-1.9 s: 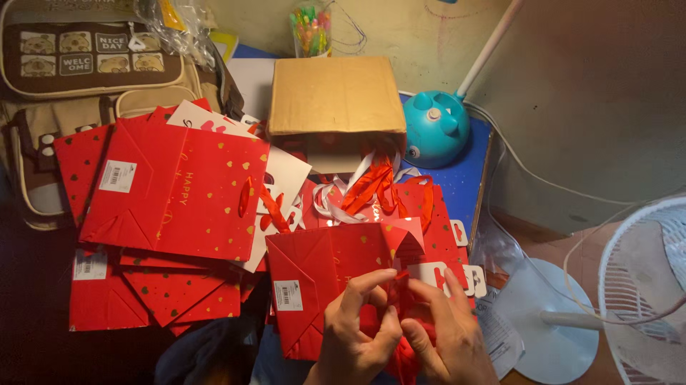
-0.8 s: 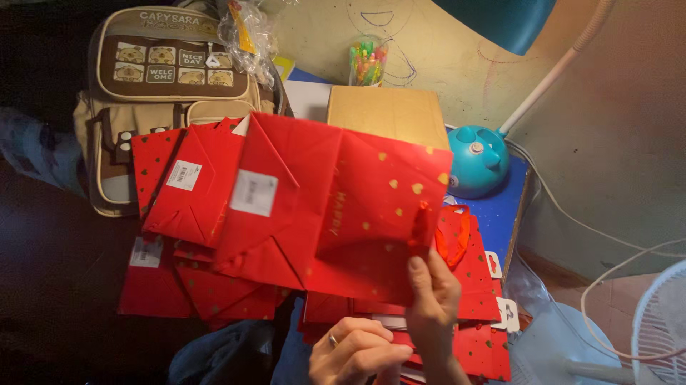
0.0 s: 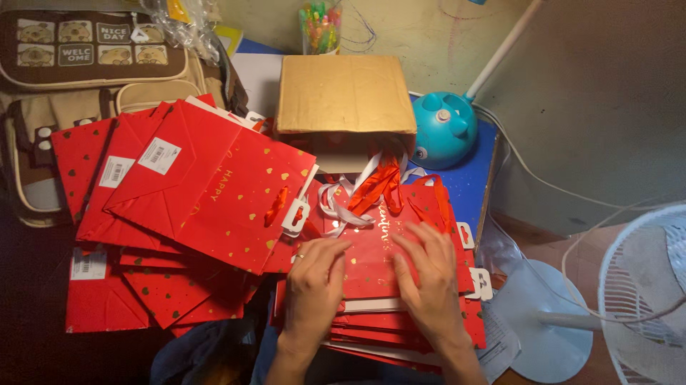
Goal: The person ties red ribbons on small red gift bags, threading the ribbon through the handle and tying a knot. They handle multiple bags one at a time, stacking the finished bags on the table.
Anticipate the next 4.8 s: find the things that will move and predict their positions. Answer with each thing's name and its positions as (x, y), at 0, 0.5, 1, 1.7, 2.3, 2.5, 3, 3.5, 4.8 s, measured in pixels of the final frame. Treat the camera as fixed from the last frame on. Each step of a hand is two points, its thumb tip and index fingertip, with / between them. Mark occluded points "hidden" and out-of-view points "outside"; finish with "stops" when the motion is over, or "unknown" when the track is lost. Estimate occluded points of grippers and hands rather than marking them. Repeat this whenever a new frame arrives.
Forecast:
red gift bag with gold hearts: (384, 246) (384, 246) (384, 246) (338, 303) (319, 303) (319, 304) (319, 306) (319, 307) (312, 310)
red satin ribbon: (442, 205) (442, 205) (425, 275) (405, 274) (375, 333) (371, 339) (367, 345) (366, 339) (352, 320)
left hand: (341, 258)/(345, 241) (402, 302)/(391, 262) (362, 342)/(353, 298) (390, 335)/(387, 306) (361, 332)/(361, 326) (364, 339)/(364, 332) (357, 330)/(356, 316) (365, 344)/(365, 320) (362, 348)/(363, 336)
right hand: (397, 257)/(398, 234) (403, 283)/(410, 264) (477, 310)/(479, 298) (411, 328)/(412, 321) (382, 349)/(385, 344) (377, 354)/(381, 347) (379, 351)/(384, 345) (380, 351)/(384, 344) (375, 354)/(378, 348)

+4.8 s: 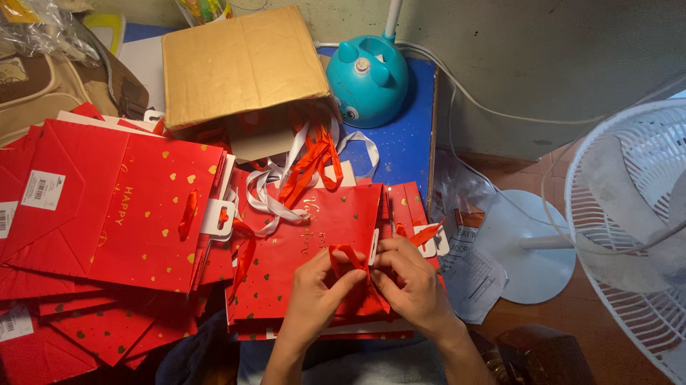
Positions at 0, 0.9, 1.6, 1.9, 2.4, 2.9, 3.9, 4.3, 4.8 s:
red gift bag with gold hearts: (304, 251) (311, 247) (324, 256) (320, 256) (317, 253) (317, 253) (300, 254) stops
red satin ribbon: (354, 258) (313, 253) (299, 251) (341, 228) (358, 240) (454, 279) (371, 290) (370, 289) (366, 293)
left hand: (359, 270)/(358, 261) (325, 256)/(337, 256) (295, 255)/(305, 239) (312, 268)/(302, 242) (335, 283)/(332, 272) (387, 287)/(375, 267) (359, 290)/(352, 267) (358, 287)/(354, 275) (351, 287)/(356, 269)
right hand: (374, 273)/(376, 267) (379, 280)/(383, 273) (400, 269)/(386, 263) (405, 259)/(395, 259) (398, 273)/(406, 251) (514, 283)/(517, 279) (380, 283)/(382, 274) (376, 285)/(379, 280) (377, 285)/(372, 268)

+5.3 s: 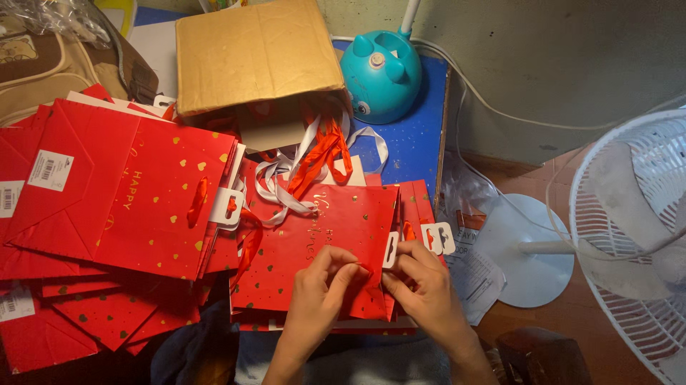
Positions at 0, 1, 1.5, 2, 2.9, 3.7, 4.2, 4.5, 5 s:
red gift bag with gold hearts: (315, 248) (315, 244) (315, 248) (312, 244) (313, 242) (310, 242) (309, 240) (309, 243) (313, 231)
red satin ribbon: (367, 274) (343, 243) (350, 242) (339, 237) (331, 238) (321, 233) (320, 227) (334, 226) (313, 227)
left hand: (352, 265)/(354, 263) (352, 257)/(347, 246) (372, 263)/(363, 266) (345, 252)/(348, 250) (357, 257)/(354, 265) (335, 244)/(338, 243) (345, 250)/(345, 254) (365, 266)/(353, 265) (326, 230)/(329, 229)
right hand: (385, 277)/(386, 267) (399, 278)/(385, 265) (385, 279)/(377, 260) (385, 270)/(381, 255) (385, 272)/(380, 252) (381, 276)/(382, 264) (384, 277)/(383, 259) (382, 276)/(381, 259) (376, 249)/(383, 245)

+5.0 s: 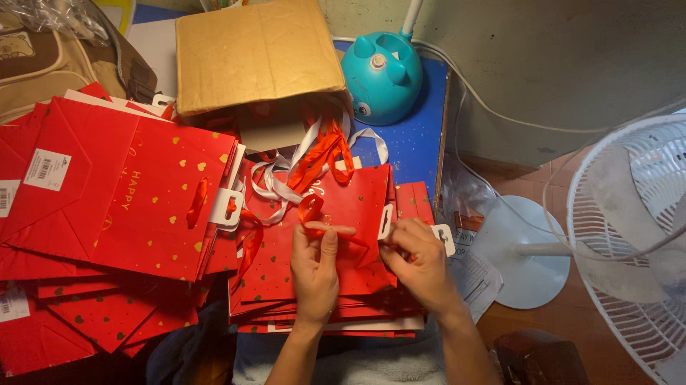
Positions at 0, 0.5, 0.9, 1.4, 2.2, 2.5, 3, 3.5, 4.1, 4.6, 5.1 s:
red satin ribbon: (319, 229) (345, 206) (317, 228) (319, 259) (343, 290) (359, 259) (360, 261) (353, 267) (353, 269) (354, 262) (355, 242)
left hand: (332, 231)/(335, 231) (363, 234)/(364, 231) (339, 237)/(338, 224) (304, 266)/(300, 250) (283, 275)/(294, 270) (360, 217)/(356, 225) (365, 209)/(361, 221) (367, 209)/(364, 221) (366, 219)/(367, 224) (365, 222)/(367, 227) (355, 217)/(360, 229)
right hand: (382, 251)/(389, 247) (389, 246)/(393, 240) (399, 245)/(394, 244) (396, 239)/(391, 231) (398, 243)/(396, 234) (398, 249)/(395, 214) (396, 249)/(390, 213) (390, 214)/(383, 194) (380, 216)/(375, 205) (386, 220)/(390, 196) (389, 220)/(391, 200)

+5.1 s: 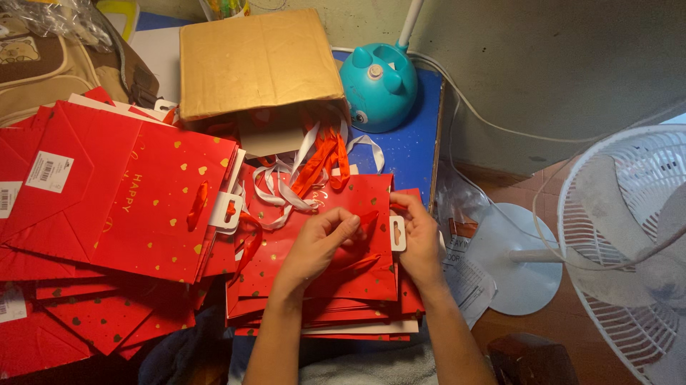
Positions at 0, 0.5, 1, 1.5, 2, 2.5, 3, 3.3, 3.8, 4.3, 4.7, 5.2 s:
red gift bag with gold hearts: (315, 237) (320, 239) (322, 240) (324, 242) (323, 241) (323, 241) (316, 239) (304, 241) (325, 247) (322, 250) (352, 264) (374, 189)
red satin ribbon: (354, 244) (346, 230) (350, 224) (363, 227) (368, 228) (384, 227) (432, 200) (375, 241) (380, 261) (369, 264) (420, 313) hidden
left hand: (354, 219)/(359, 232) (329, 206)/(340, 218) (329, 208)/(345, 214) (343, 214)/(353, 222) (345, 215)/(354, 222) (371, 232)/(362, 227) (389, 256)/(371, 233) (356, 254)/(357, 227) (357, 319)/(368, 282) (354, 317)/(356, 277) (407, 348)/(430, 321) (406, 382)/(398, 374)
right hand: (387, 223)/(388, 203) (386, 223)/(387, 204) (392, 215)/(392, 202) (410, 206)/(407, 198) (398, 222)/(401, 202) (421, 208)/(418, 199) (475, 214)/(478, 182) (395, 268)/(383, 249) (389, 321)/(382, 315) (428, 319)/(408, 290) (412, 280)/(488, 237) (443, 253)/(434, 242)

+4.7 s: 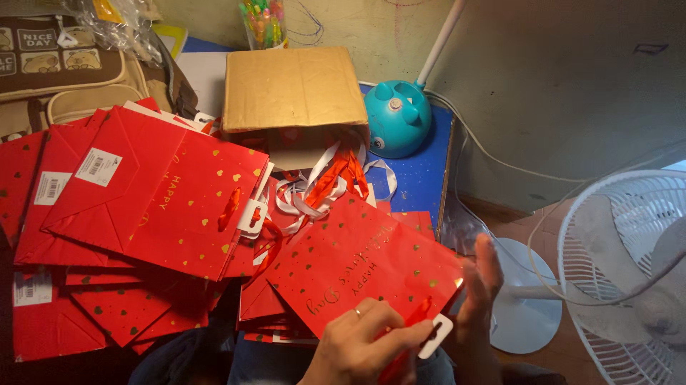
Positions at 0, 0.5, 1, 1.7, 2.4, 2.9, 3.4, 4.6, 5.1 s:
red gift bag with gold hearts: (364, 273) (382, 214) (317, 273) (315, 266) (315, 266) (315, 266) (315, 266) (308, 271) (309, 271)
red satin ribbon: hidden hidden (355, 180) (367, 208) (360, 242) (374, 264) (462, 261) (378, 296) (377, 298)
left hand: (406, 342)/(426, 319) (405, 365)/(400, 356) (402, 283)/(373, 252) (383, 275)/(363, 235) (364, 259)/(369, 254) (364, 254)/(366, 259) (390, 275)/(382, 265) (367, 289)/(362, 269) (362, 280)/(358, 276)
right hand: (413, 288)/(473, 255) (439, 272)/(431, 263) (419, 262)/(416, 271) (375, 262)/(372, 233) (385, 306)/(384, 288) (448, 291)/(445, 280) (548, 295)/(544, 293) (380, 289)/(385, 283) (381, 287)/(386, 280)

